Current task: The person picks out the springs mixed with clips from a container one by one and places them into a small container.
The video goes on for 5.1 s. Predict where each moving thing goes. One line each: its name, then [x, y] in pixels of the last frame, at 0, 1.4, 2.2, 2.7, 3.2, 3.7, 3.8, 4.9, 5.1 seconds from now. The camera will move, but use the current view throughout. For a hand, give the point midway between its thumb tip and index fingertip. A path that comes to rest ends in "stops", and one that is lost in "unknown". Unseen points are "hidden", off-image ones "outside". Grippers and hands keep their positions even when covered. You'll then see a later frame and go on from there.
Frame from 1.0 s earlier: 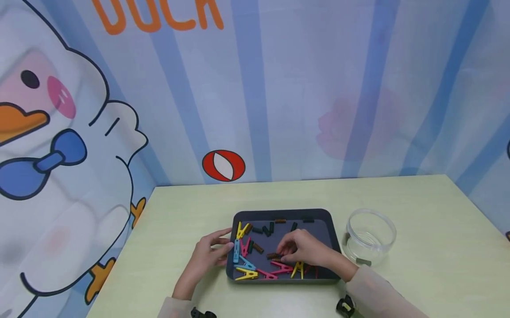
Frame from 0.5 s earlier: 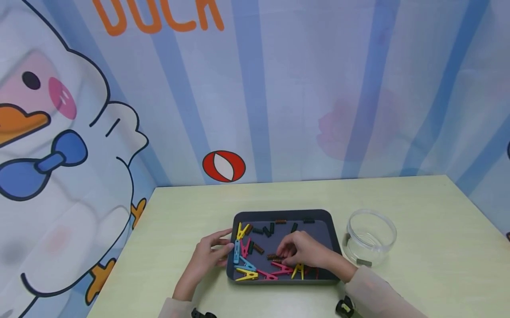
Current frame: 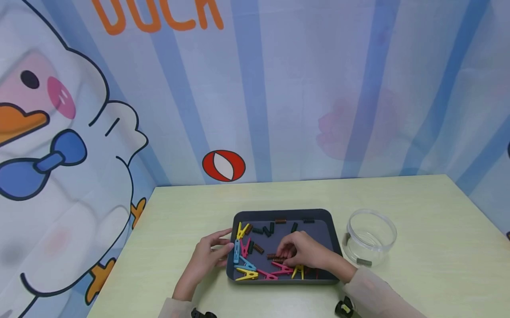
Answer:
brown spring: [280, 260] [285, 251] [290, 245] [294, 242] [297, 238] [299, 232] [300, 232] [314, 222] [319, 220]
right hand: [278, 252] [284, 244] [289, 239] [292, 236] [295, 233] [297, 229] [298, 228] [312, 219] [316, 217]

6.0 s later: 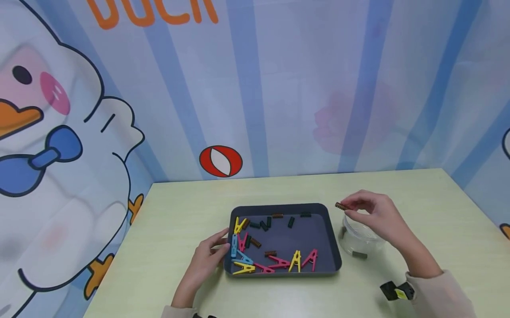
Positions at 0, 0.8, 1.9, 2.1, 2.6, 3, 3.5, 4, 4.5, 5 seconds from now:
brown spring: [341, 206] [357, 210] [358, 213] [358, 214] [355, 229] hidden hidden hidden hidden hidden
right hand: [335, 204] [350, 208] [351, 211] [351, 211] [351, 210] [347, 207] [340, 204] [320, 209] [299, 219] [288, 225]

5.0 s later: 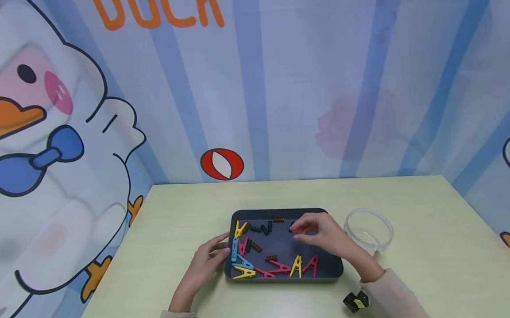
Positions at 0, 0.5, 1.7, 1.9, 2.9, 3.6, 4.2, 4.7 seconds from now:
brown spring: [271, 258] [271, 258] [271, 258] [271, 258] [270, 258] [270, 256] [271, 252] [276, 246]
right hand: [289, 229] [283, 233] [271, 245] [271, 246] [270, 249] [270, 248] [271, 244] [274, 239]

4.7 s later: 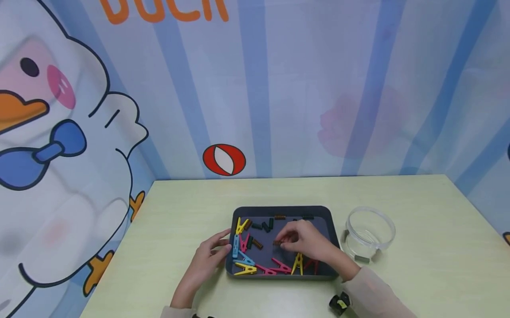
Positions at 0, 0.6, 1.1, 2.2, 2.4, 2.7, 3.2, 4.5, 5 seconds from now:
brown spring: [277, 243] [288, 233] [302, 224] [344, 214] [348, 213] [352, 215] [355, 215] hidden hidden
right hand: [276, 237] [286, 228] [300, 221] [338, 211] [342, 211] [345, 212] [349, 212] [339, 207] [321, 207]

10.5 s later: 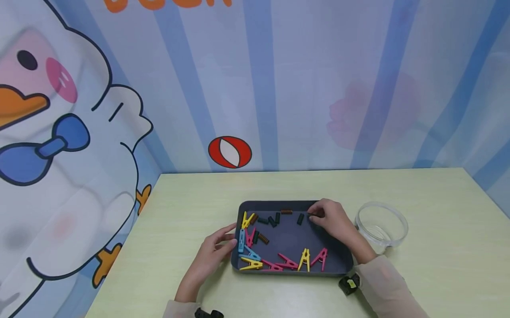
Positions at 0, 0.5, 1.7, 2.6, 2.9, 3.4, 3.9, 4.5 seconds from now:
dark green spring: [311, 215] [308, 211] [316, 204] [350, 200] [361, 204] [369, 211] [373, 234] hidden
right hand: [305, 211] [302, 208] [310, 203] [342, 199] [352, 202] [360, 209] [359, 209] [352, 202]

